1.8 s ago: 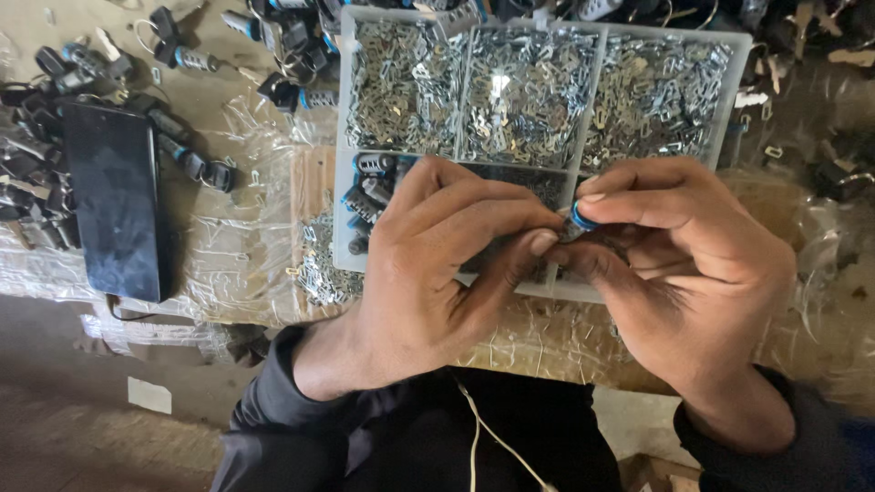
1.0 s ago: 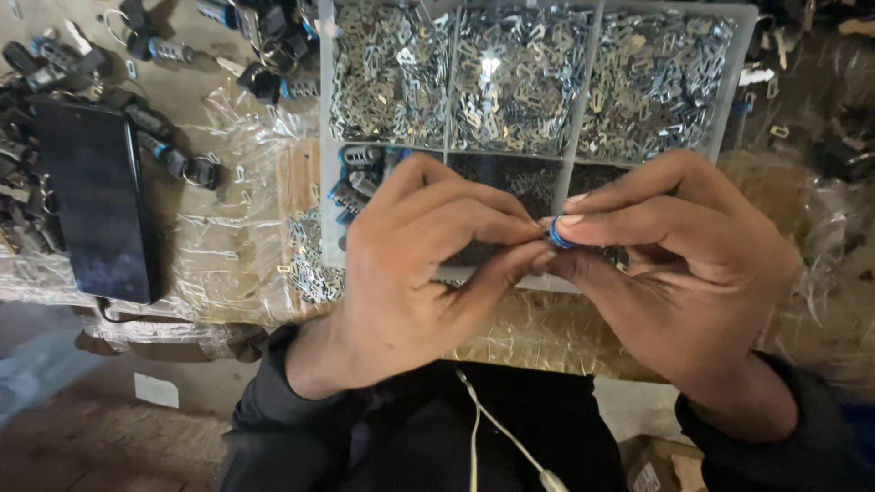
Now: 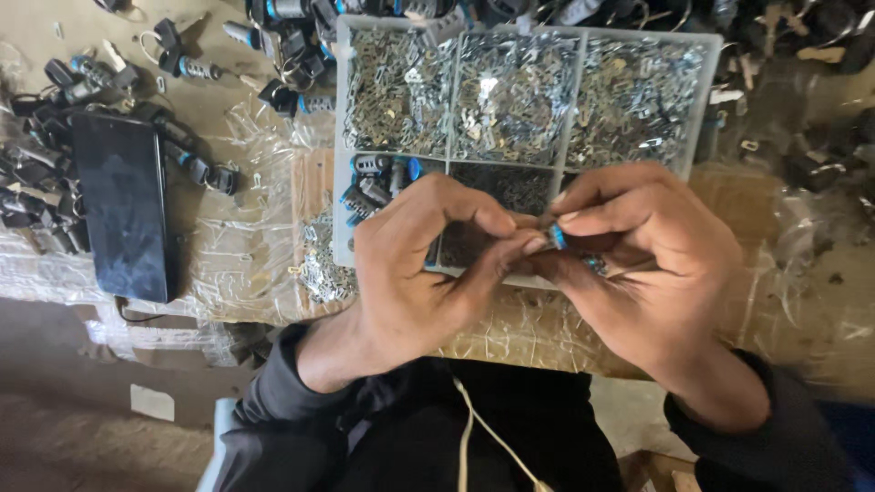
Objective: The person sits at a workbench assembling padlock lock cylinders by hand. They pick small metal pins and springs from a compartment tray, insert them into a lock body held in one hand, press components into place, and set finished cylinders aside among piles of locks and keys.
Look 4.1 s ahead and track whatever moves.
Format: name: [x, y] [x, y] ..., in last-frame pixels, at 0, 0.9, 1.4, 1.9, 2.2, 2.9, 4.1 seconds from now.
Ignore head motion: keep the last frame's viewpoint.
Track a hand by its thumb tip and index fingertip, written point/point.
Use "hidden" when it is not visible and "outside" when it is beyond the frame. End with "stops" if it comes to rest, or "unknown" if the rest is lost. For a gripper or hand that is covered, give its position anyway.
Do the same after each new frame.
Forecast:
grey lock cylinder with blue cap: [552, 238] [561, 221] [529, 238] [500, 186] [516, 211] [548, 220] [564, 217]
left hand: [524, 235]/[496, 218] [514, 230]/[513, 206] [485, 241]/[471, 234] [453, 203]/[462, 182] [463, 213]/[469, 196] [515, 233]/[511, 213] [506, 236]/[503, 215]
right hand: [542, 249]/[576, 222] [562, 234]/[583, 194] [526, 256]/[546, 229] [496, 222]/[515, 169] [506, 237]/[528, 182] [545, 241]/[562, 201] [560, 233]/[583, 190]

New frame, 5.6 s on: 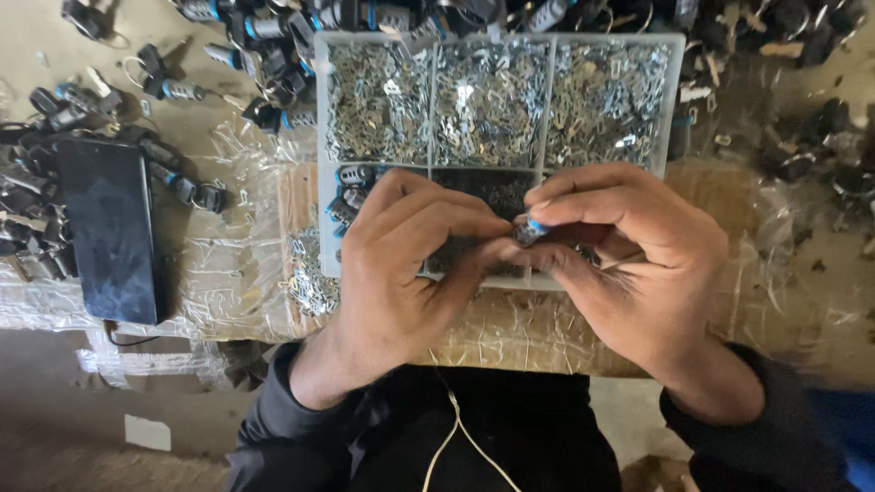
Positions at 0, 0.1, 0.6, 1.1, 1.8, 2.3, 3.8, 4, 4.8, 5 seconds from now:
grey lock cylinder with blue cap: [529, 231] [540, 215] [537, 225] [578, 224] [603, 391] [641, 367] [689, 466] [671, 451] [711, 318] [747, 357]
pair of black-headed keys on a ring: hidden hidden hidden hidden hidden outside hidden hidden [625, 350] [616, 347]
left hand: [506, 241]/[497, 217] [497, 231]/[495, 209] [485, 244]/[474, 205] [497, 334]/[535, 307] outside outside outside [836, 303]/[874, 286] [586, 367]/[602, 344] [526, 371]/[526, 366]
right hand: [537, 237]/[546, 208] [540, 232]/[553, 196] [537, 235]/[551, 201] [578, 262]/[594, 197] [595, 393]/[632, 371] [624, 383]/[662, 353] [660, 480]/[723, 460] [644, 465]/[698, 448] [675, 338]/[742, 320] [704, 366]/[787, 344]

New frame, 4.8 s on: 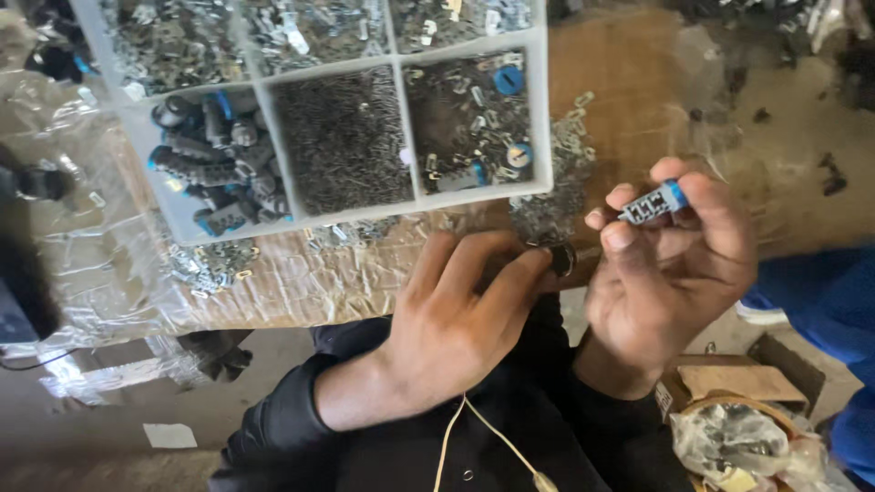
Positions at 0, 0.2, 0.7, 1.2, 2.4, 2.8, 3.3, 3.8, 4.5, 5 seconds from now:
grey lock cylinder with blue cap: [652, 205] [692, 239] [676, 282] [705, 254] [506, 360] [470, 344] [417, 386] [482, 349] [511, 358] [531, 365]
pair of black-headed keys on a ring: [558, 260] [547, 258] [546, 264] [620, 248] [585, 248] stops
left hand: [522, 287]/[528, 258] [458, 305]/[450, 300] [516, 291]/[516, 265] [552, 308]/[571, 267] [402, 319]/[405, 307] [439, 375]/[437, 356] [400, 395]/[379, 367] [407, 311]/[384, 256] [413, 395]/[414, 372] [471, 319]/[481, 287]
right hand: [619, 236]/[684, 200] [650, 260]/[733, 216] [648, 307]/[717, 271] [669, 276]/[753, 247] [500, 391]/[518, 336] [471, 374]/[472, 331] [432, 402]/[420, 369] [478, 378]/[486, 330] [448, 389]/[444, 355] [520, 387]/[539, 339]

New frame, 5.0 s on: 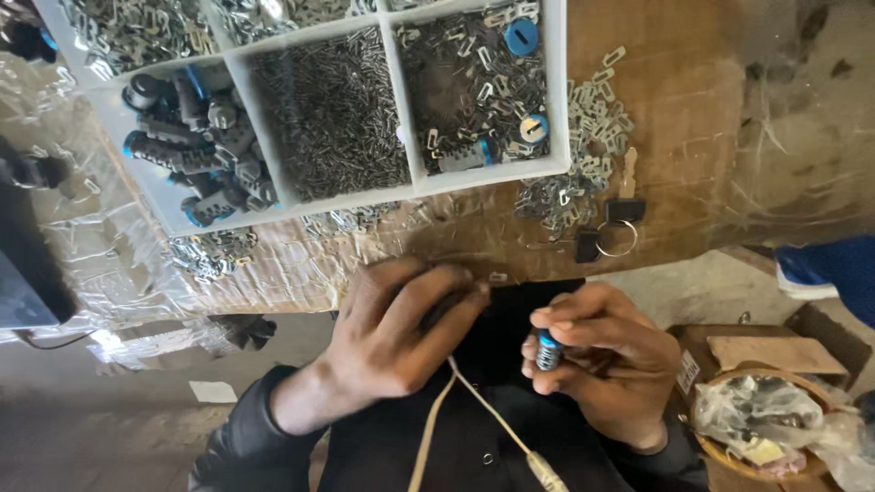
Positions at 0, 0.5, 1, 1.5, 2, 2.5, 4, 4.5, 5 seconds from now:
grey lock cylinder with blue cap: [547, 351] [577, 332] [509, 333] [527, 337] [563, 344] [495, 326] [485, 366] [468, 324] [433, 359]
left hand: [482, 304]/[493, 273] [474, 320]/[499, 290] [477, 353]/[466, 338] [473, 326]/[488, 289] [482, 295]/[489, 255] [405, 312]/[407, 296] [432, 306]/[420, 252] [406, 341]/[395, 329] [399, 388]/[383, 325]
right hand: [535, 373]/[556, 325] [561, 368]/[595, 320] [503, 360]/[513, 308] [521, 366]/[535, 319] [552, 368]/[575, 319] [493, 348]/[505, 292] [485, 381]/[490, 334] [470, 353]/[477, 299] [444, 382]/[426, 328]

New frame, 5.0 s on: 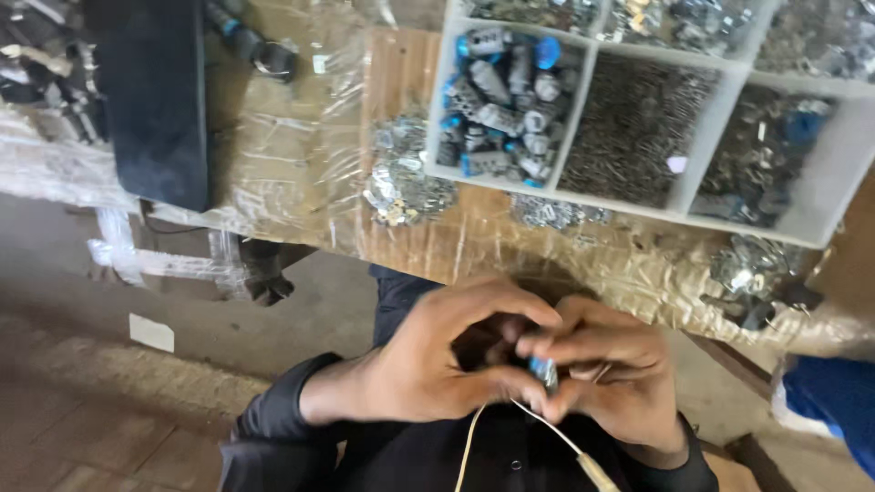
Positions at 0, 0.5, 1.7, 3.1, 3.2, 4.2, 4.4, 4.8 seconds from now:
grey lock cylinder with blue cap: [543, 372] [587, 358] [586, 375] hidden hidden hidden hidden hidden
grey lock cylinder with blue cap: [719, 206] [719, 206] [719, 206] hidden hidden [796, 177] [786, 162] [756, 167]
left hand: [527, 388]/[539, 323] [500, 274]/[463, 193] [583, 395]/[629, 395] unknown
right hand: [548, 397]/[543, 340] [589, 389]/[602, 333] [580, 397]/[590, 352] [688, 221]/[702, 173] [703, 211]/[710, 167] [755, 212]/[813, 134] [737, 206]/[821, 119] [702, 198]/[805, 128]

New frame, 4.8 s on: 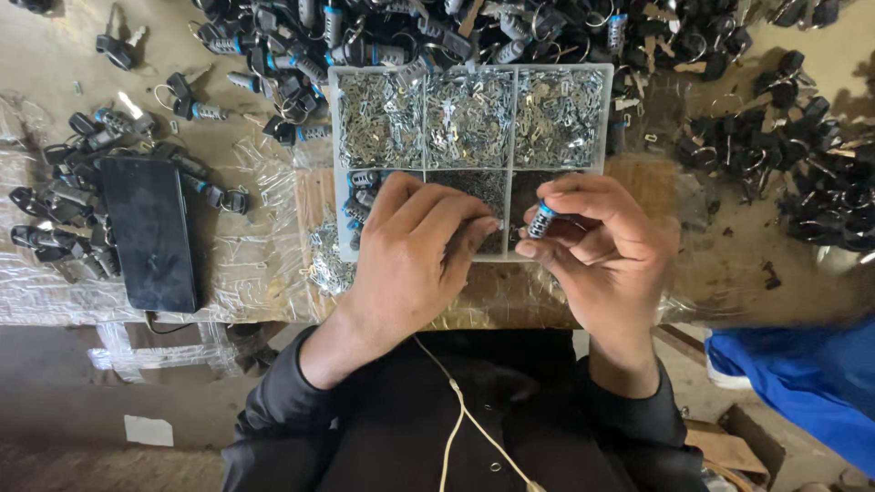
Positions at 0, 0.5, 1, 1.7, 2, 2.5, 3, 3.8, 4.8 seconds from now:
grey lock cylinder with blue cap: [540, 221] [519, 229] [511, 226] [526, 212] [523, 217] [519, 219] [517, 223] [504, 229] [514, 217]
left hand: [480, 224]/[482, 215] [504, 233]/[503, 215] [498, 235]/[490, 216] [469, 206]/[462, 193] [485, 218]/[479, 208] [473, 215]/[466, 206] [496, 220]/[488, 208] [489, 231]/[468, 229] [483, 218]/[474, 205]
right hand: [522, 243]/[551, 199] [508, 246]/[533, 214] [505, 238]/[521, 212] [511, 235]/[540, 198] [509, 241]/[538, 200] [505, 241]/[534, 202] [508, 241]/[533, 209] [501, 245]/[521, 221] [504, 240]/[534, 200]

